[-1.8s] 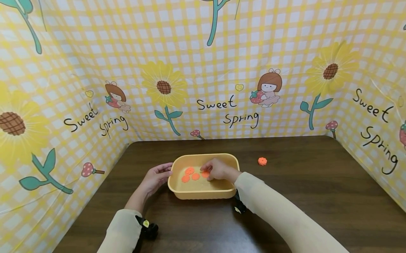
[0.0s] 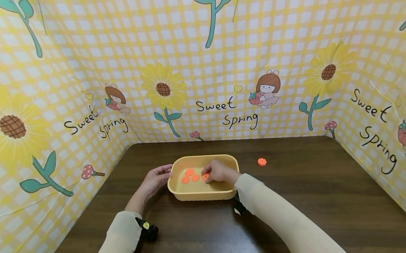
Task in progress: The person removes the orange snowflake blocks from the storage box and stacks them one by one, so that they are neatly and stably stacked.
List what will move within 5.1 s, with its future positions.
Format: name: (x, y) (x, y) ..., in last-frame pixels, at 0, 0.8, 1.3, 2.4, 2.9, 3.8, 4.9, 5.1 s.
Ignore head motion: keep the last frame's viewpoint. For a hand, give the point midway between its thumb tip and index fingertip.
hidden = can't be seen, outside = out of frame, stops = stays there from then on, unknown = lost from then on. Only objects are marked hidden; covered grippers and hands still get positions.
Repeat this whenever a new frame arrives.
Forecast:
orange snowflake block: (206, 177) (206, 170) (213, 161) (242, 153) (255, 153) (263, 157) stops
right hand: (197, 177) (198, 169) (204, 161) (233, 152) (246, 153) (255, 157) stops

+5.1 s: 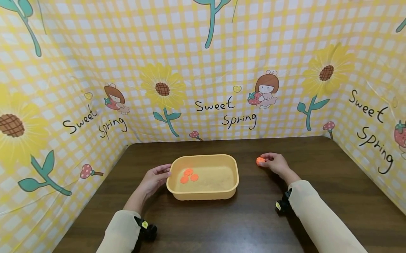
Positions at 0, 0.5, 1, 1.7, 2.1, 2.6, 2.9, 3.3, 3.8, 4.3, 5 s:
right hand: (253, 160) (253, 160) (253, 160) (253, 157) (245, 152) (226, 150) (214, 152) (203, 155) (191, 162) (187, 169) (186, 176)

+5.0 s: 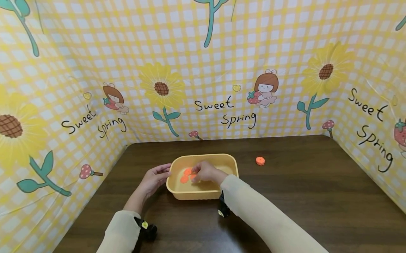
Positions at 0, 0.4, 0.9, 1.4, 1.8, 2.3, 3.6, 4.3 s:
orange snowflake block: (193, 177) (194, 177) (193, 177) (194, 177) (193, 178) (193, 179) (195, 173) (200, 167)
right hand: (186, 176) (186, 177) (187, 178) (187, 178) (187, 179) (186, 179) (187, 174) (192, 166)

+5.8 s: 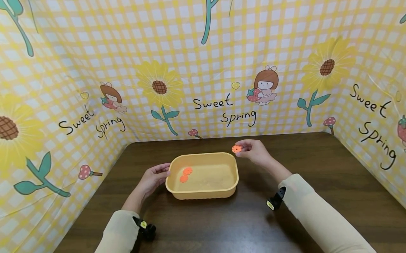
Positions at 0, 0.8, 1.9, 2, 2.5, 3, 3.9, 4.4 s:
orange snowflake block: (237, 149) (258, 148) (261, 156) stops
right hand: (229, 149) (249, 149) (253, 155) (252, 156) (252, 157) (253, 157) (252, 156) (254, 152)

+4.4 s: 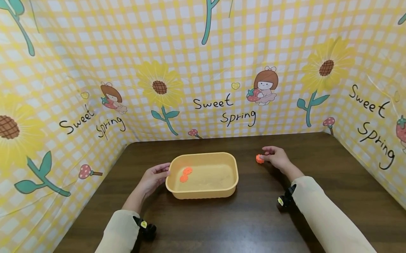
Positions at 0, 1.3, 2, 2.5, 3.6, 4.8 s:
right hand: (254, 152) (211, 150) (186, 161) (178, 170) (177, 179) (177, 182)

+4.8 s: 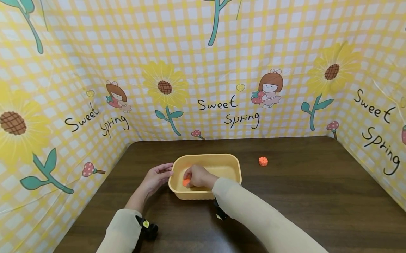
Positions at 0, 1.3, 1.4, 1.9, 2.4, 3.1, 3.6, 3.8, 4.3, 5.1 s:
orange snowflake block: (187, 182) (189, 177) (190, 176) (198, 167) (215, 154) (247, 150) (260, 152) (263, 154) (265, 157) (263, 158)
right hand: (180, 183) (181, 176) (183, 175) (190, 167) (206, 155) (238, 150) (250, 152) (254, 154) (256, 156) (254, 158)

